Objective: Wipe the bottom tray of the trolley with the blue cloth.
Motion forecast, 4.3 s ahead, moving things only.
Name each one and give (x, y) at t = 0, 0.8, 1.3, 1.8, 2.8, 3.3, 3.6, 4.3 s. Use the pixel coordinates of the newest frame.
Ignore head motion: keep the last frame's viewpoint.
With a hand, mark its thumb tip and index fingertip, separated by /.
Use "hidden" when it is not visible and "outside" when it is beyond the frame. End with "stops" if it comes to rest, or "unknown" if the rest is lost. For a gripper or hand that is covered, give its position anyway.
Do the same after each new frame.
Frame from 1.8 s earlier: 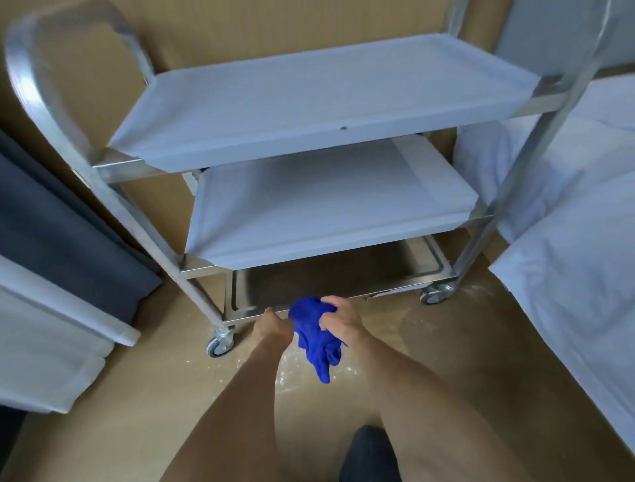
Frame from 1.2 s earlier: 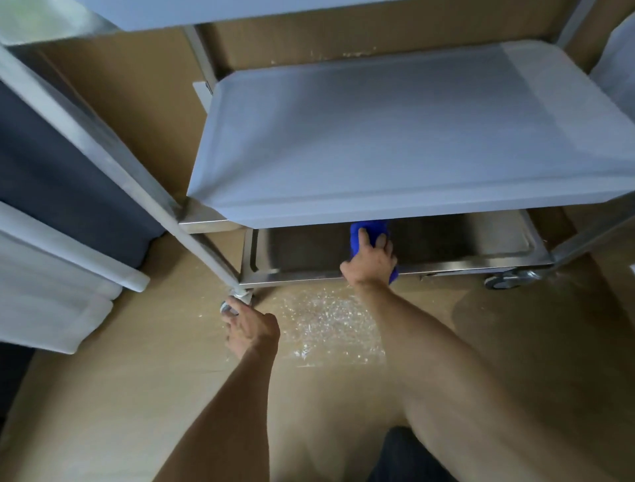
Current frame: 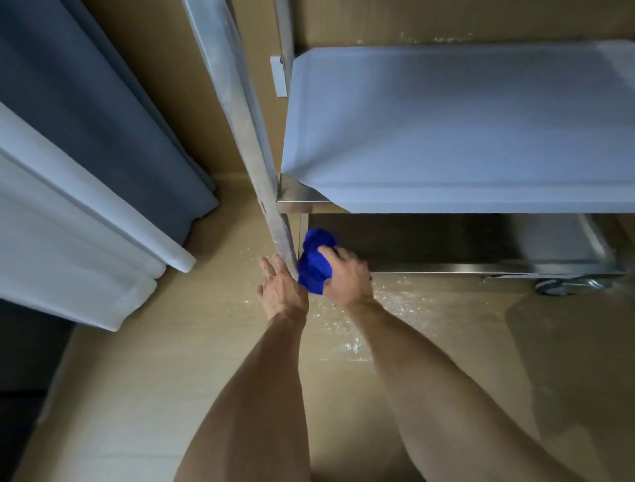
blue cloth: (316, 259) (412, 238) (335, 249) (377, 269) (476, 264) (395, 247) (531, 251) (493, 256)
left hand: (291, 289)/(273, 257) (280, 286)/(263, 264) (272, 270)/(256, 231) (289, 277)/(257, 239) (305, 279)/(270, 245) (323, 297)/(285, 270) (391, 288)/(386, 275) (408, 258)/(393, 224)
right hand: (328, 283)/(324, 253) (421, 246)/(433, 216) (331, 250)/(339, 229) (367, 280)/(385, 262) (460, 268)/(472, 250) (380, 262)/(383, 243) (511, 252)/(518, 239) (466, 266)/(477, 248)

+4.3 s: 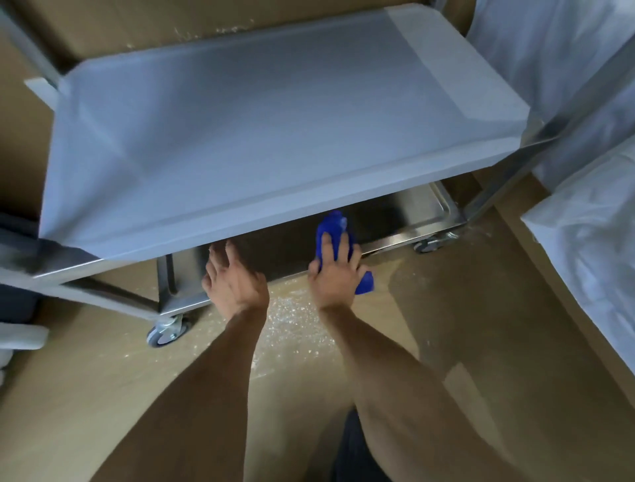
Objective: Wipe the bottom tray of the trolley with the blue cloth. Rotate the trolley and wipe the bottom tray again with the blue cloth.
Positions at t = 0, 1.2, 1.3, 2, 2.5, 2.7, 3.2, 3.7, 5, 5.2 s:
blue cloth: (336, 246) (280, 370) (286, 395) (314, 245) outside outside (254, 15) (370, 139) stops
three-tier steel trolley: (283, 129) (283, 129) (283, 129) (283, 129) (283, 129) (283, 129) (283, 129) (341, 62) (350, 121) (356, 138)
left hand: (250, 275)/(226, 244) (163, 452)/(166, 454) outside/(135, 468) unknown
right hand: (318, 261)/(328, 239) (192, 380)/(241, 376) (192, 410)/(238, 411) unknown

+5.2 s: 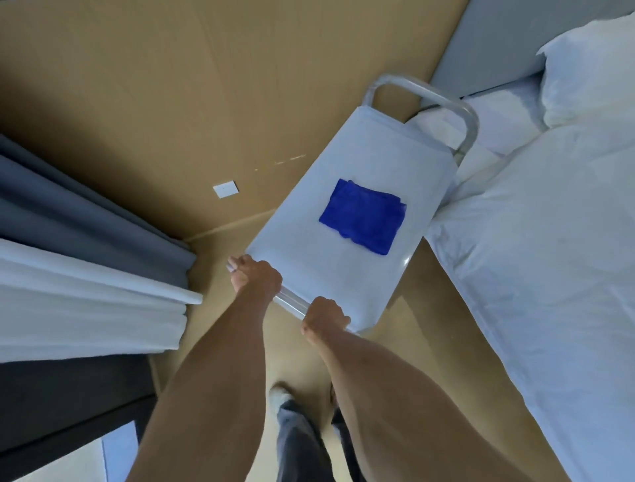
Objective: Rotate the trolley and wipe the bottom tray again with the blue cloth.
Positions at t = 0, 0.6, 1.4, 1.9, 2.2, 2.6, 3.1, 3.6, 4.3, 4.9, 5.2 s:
blue cloth: (363, 216) (363, 216) (363, 216) (363, 216) (363, 216) (363, 216) (363, 216) (363, 216) (287, 184) (324, 285) (331, 351)
three-tier steel trolley: (355, 224) (342, 243) (314, 265) (307, 271) (307, 268) (297, 226) (277, 204) stops
left hand: (259, 281)/(258, 282) (301, 388)/(300, 377) (368, 412)/(371, 405) (306, 350)/(298, 330) (300, 329)/(282, 302) (303, 266)/(283, 250) (295, 224)/(275, 213) (263, 191)/(264, 194) (278, 183)/(278, 183) (315, 269)/(327, 277) (325, 333)/(314, 334)
right hand: (317, 323)/(313, 316) (375, 399)/(374, 380) (403, 368)/(398, 354) (355, 363)/(349, 328) (341, 333)/(339, 297) (338, 258)/(331, 227) (324, 214)/(314, 186) (323, 171)/(330, 169) (305, 174)/(304, 171) (347, 289)/(348, 292) (355, 337)/(357, 337)

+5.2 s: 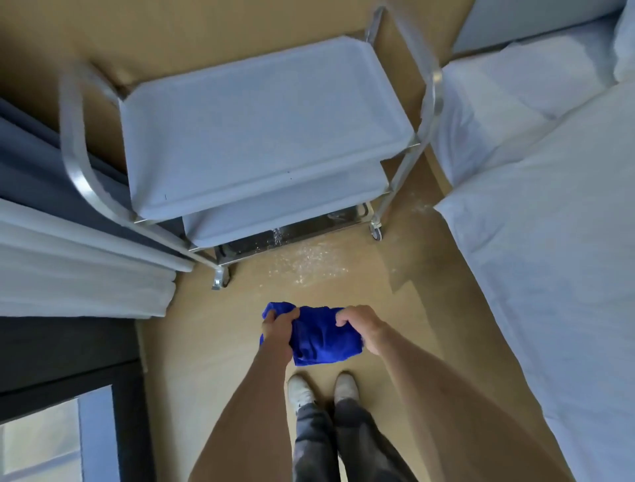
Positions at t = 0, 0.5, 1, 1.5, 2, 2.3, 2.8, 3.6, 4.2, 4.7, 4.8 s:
blue cloth: (317, 334) (293, 298) (286, 269) (311, 249) (291, 277) (272, 242) (277, 236) (287, 240) (249, 247) (339, 225) (337, 225)
left hand: (301, 313)/(290, 314) (279, 284)/(280, 287) (270, 270)/(276, 261) (300, 250)/(304, 245) (277, 267)/(273, 263) (254, 236)/(248, 236) (204, 257)/(205, 261) (210, 256)/(209, 261) (209, 255)/(206, 260) (253, 259)/(246, 254) (253, 255)/(250, 252)
right hand: (334, 321)/(339, 322) (301, 284)/(305, 287) (294, 260)/(294, 252) (320, 244)/(324, 242) (304, 260)/(307, 258) (283, 224)/(288, 218) (255, 242)/(264, 226) (276, 253)/(275, 235) (238, 259)/(230, 247) (327, 235)/(330, 218) (323, 236)/(327, 219)

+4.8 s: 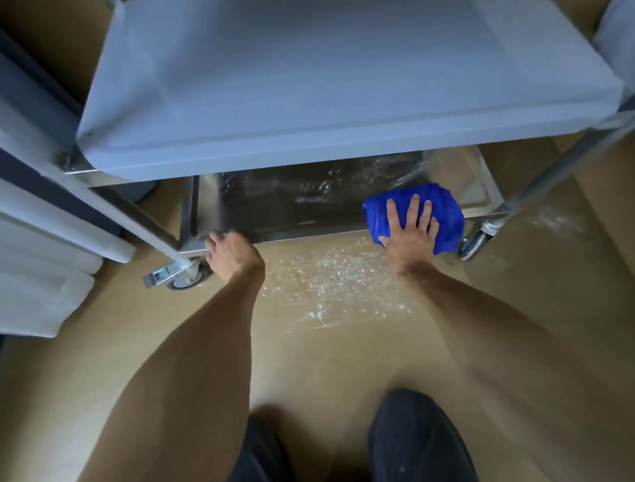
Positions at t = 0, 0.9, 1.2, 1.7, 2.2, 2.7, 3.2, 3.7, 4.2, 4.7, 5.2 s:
blue cloth: (414, 217) (377, 219) (441, 216) (480, 208) (440, 208) (349, 223) (402, 198) (434, 194) (360, 187) (467, 174) (395, 184)
left hand: (234, 247)/(231, 241) (243, 251)/(236, 235) (257, 249)/(233, 237) (328, 237)/(316, 234) (338, 232)/(314, 236) (283, 244)/(281, 233) (255, 234)/(243, 221) (312, 213)/(289, 220) (307, 205)/(286, 217) (316, 203)/(297, 213) (314, 209)/(299, 198)
right hand: (381, 236)/(395, 201) (360, 244)/(357, 203) (409, 233)/(426, 198) (456, 204)/(484, 189) (418, 201)/(442, 190) (328, 244)/(342, 215) (366, 179)/(395, 168) (416, 192)/(433, 181) (335, 181)/(350, 170) (446, 162)/(466, 154) (375, 179)/(385, 166)

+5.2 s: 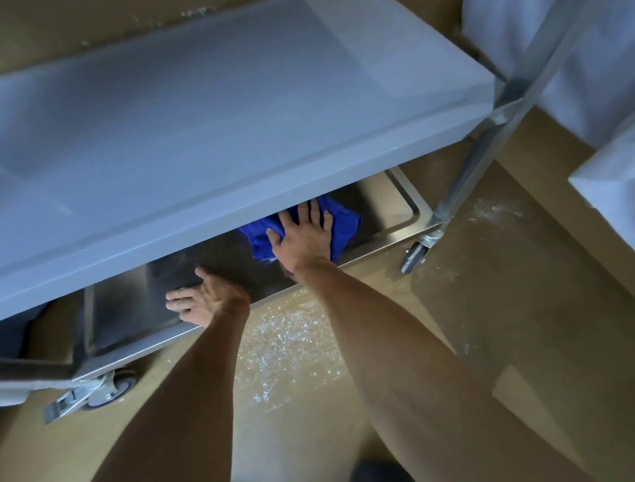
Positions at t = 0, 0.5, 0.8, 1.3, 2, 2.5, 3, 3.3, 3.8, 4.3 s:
blue cloth: (300, 230) (404, 197) (360, 213) (336, 239) (236, 256) (260, 267) (171, 311) (248, 290) (223, 257) (156, 319)
left hand: (212, 285)/(196, 276) (269, 251)/(238, 239) (269, 249)/(242, 240) (246, 260)/(233, 263) (143, 334)/(127, 346) (150, 331)/(137, 346) (125, 358)/(122, 353) (43, 373)/(35, 394) (31, 360)/(33, 379) (37, 358)/(40, 372)
right hand: (274, 232)/(286, 212) (358, 185)/(384, 168) (331, 206)/(343, 194) (317, 261)/(333, 228) (207, 264)/(226, 230) (245, 279)/(265, 253) (161, 346)/(167, 305) (245, 325)/(257, 285) (193, 260)/(213, 233) (138, 349)/(151, 310)

